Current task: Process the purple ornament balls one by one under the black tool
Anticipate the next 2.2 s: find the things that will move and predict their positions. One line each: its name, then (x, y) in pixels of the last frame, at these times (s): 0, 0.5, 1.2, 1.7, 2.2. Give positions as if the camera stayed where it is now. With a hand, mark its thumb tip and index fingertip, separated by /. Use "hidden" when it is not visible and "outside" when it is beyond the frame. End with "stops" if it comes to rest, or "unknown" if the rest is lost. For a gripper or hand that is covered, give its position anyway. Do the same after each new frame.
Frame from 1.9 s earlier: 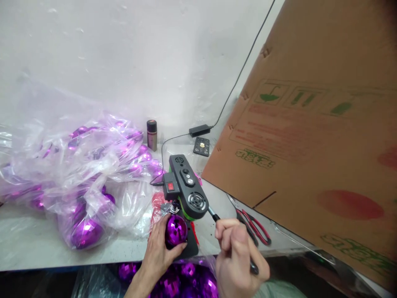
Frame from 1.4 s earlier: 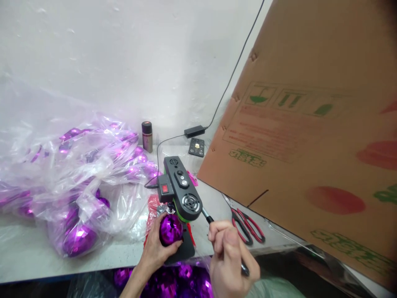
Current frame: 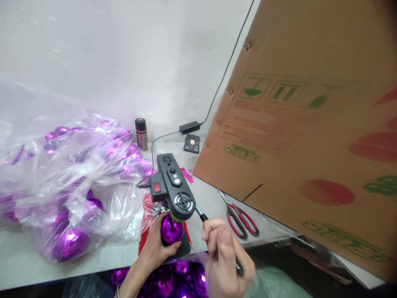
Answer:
black press lever handle: (221, 243) (217, 248) (216, 249) (215, 251) (206, 251)
right hand: (223, 227)/(210, 259) (224, 239)/(206, 264) (223, 241)/(204, 262) (223, 242)/(204, 263) (217, 252)/(198, 266)

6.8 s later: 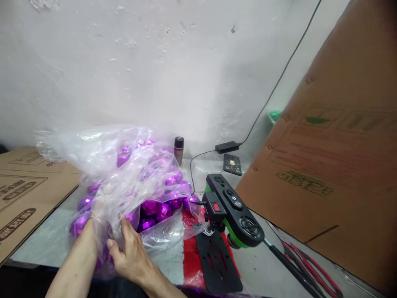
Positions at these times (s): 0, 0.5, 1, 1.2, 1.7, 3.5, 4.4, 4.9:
purple faceted ornament ball: hidden (167, 230) (185, 243) (182, 247) (176, 248) (204, 250) (205, 250) (209, 253)
right hand: (107, 246)/(116, 213) (114, 243)/(121, 211) (169, 278)/(163, 256) (176, 280)/(171, 255) (180, 266)/(184, 240) unknown

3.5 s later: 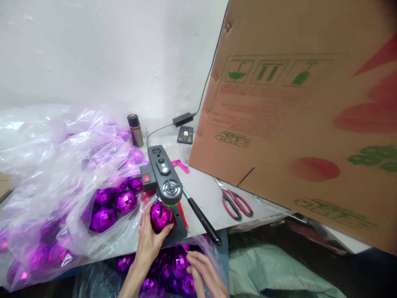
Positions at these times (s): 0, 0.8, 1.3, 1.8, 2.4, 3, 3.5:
purple faceted ornament ball: (161, 216) (162, 216) (167, 216) (172, 219) stops
black press lever handle: (203, 219) (203, 219) (203, 219) (204, 225) stops
left hand: (168, 221)/(152, 202) (169, 222)/(155, 202) (175, 222)/(161, 203) (178, 225)/(167, 205) stops

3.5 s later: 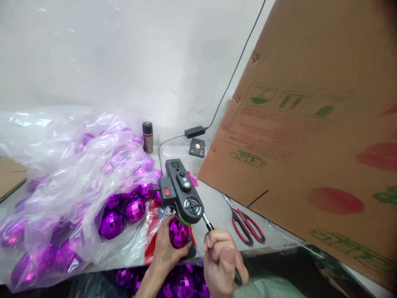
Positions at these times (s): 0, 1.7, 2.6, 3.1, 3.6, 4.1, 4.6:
purple faceted ornament ball: (135, 210) (135, 210) (146, 219) (169, 233) (174, 232) (178, 231) (178, 231)
black press lever handle: (223, 252) (224, 248) (226, 244) (229, 241) (229, 241) (231, 240) (224, 249)
left hand: (183, 240)/(173, 217) (141, 274)/(142, 279) (142, 216)/(140, 205) (172, 237)/(160, 216) (174, 241)/(168, 217) (182, 241)/(176, 215) (184, 243)/(174, 216)
right hand: (225, 244)/(207, 259) (224, 236)/(213, 256) (224, 230)/(214, 254) (225, 223)/(215, 250) (225, 225)/(216, 251) (226, 223)/(218, 251) (224, 237)/(212, 258)

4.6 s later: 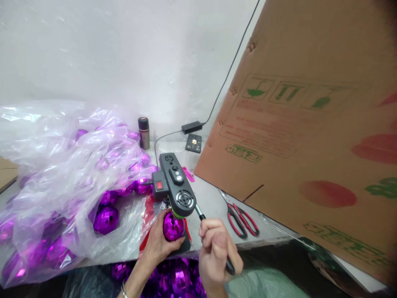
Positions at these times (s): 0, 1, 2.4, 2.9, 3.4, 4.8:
purple faceted ornament ball: (174, 226) (173, 226) (172, 226) (158, 271) hidden hidden
black press lever handle: (216, 242) (216, 245) (201, 246) (218, 238) (213, 241) (220, 233)
left hand: (180, 237)/(170, 211) (180, 237)/(171, 210) (181, 236)/(173, 211) (167, 273)/(159, 246) (130, 254)/(138, 252) (142, 217)/(145, 208)
right hand: (215, 230)/(204, 250) (218, 235)/(203, 254) (209, 249)/(192, 256) (217, 221)/(207, 246) (216, 227)/(204, 248) (218, 214)/(207, 242)

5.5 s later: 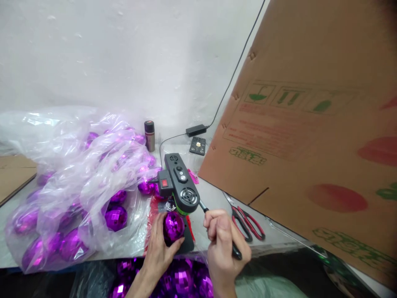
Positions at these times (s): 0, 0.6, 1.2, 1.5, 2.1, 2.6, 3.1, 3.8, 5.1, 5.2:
purple faceted ornament ball: (174, 226) (177, 224) (177, 223) (177, 225) (172, 220) (166, 217) (174, 225) (176, 226) stops
left hand: (177, 234)/(165, 213) (182, 234)/(170, 208) (182, 236)/(172, 210) (183, 237)/(172, 209) (178, 227)/(165, 207) (165, 220)/(158, 204) (177, 232)/(168, 211) (179, 235)/(170, 211) stops
right hand: (220, 216)/(209, 241) (220, 211)/(211, 239) (223, 208)/(210, 235) (224, 210)/(212, 237) (223, 209)/(211, 239) (224, 210)/(211, 238) (224, 211)/(211, 238) (224, 213)/(211, 243) (222, 228)/(206, 250) (222, 228)/(205, 249)

